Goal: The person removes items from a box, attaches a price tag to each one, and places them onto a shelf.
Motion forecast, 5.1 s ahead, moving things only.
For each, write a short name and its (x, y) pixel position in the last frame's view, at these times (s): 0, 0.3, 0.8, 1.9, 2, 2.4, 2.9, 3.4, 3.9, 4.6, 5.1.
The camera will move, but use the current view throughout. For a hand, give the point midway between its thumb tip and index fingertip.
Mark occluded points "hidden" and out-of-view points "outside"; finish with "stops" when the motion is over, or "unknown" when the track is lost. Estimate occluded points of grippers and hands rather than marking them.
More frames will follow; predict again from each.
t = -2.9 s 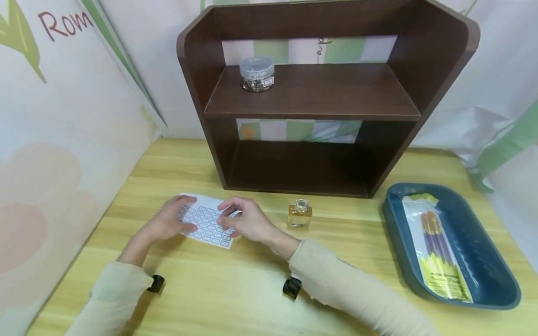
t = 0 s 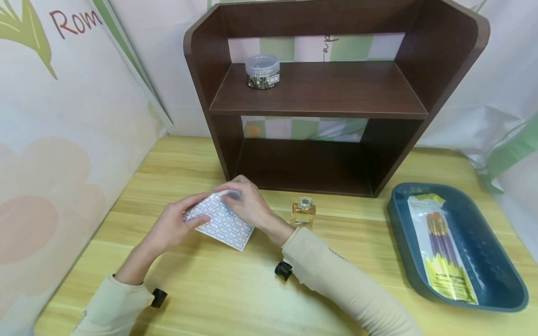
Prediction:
white sheet of blue-bordered price labels: (221, 220) (221, 220) (221, 218) (221, 218) (221, 218) (221, 218) (219, 218) (214, 215) (208, 216) (205, 220) (204, 222)
small price sticker: hidden hidden hidden hidden hidden hidden (223, 195) (228, 198) (232, 205) (242, 216) (261, 224)
left hand: (221, 206) (221, 206) (220, 205) (221, 204) (221, 205) (221, 204) (219, 205) (213, 204) (204, 205) (199, 210) (199, 214)
right hand: (229, 196) (229, 196) (229, 194) (230, 196) (230, 196) (231, 197) (233, 198) (238, 197) (243, 204) (254, 217) (270, 224)

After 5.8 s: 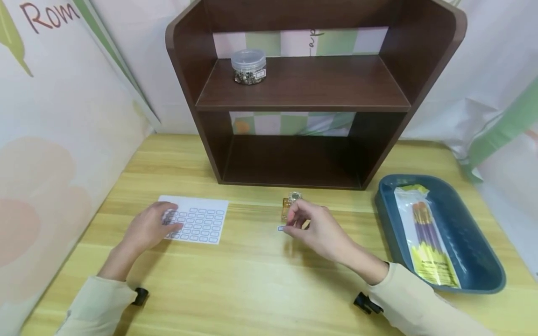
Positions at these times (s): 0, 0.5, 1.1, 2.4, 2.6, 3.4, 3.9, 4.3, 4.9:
small price sticker: (282, 228) (296, 227) (308, 224) (301, 220) (299, 219) (294, 216) stops
left hand: (190, 216) (201, 206) (243, 197) (297, 202) (298, 203) stops
right hand: (297, 227) (313, 226) (323, 215) (318, 209) (316, 208) (311, 207) stops

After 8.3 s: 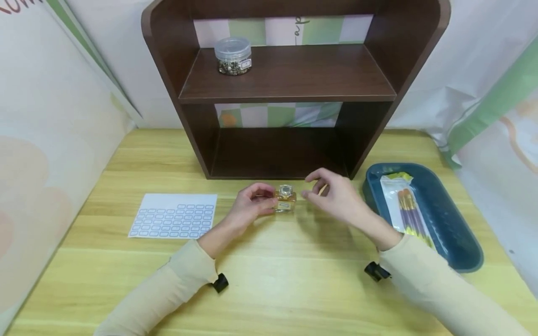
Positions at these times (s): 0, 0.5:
right hand: (315, 188) (376, 136)

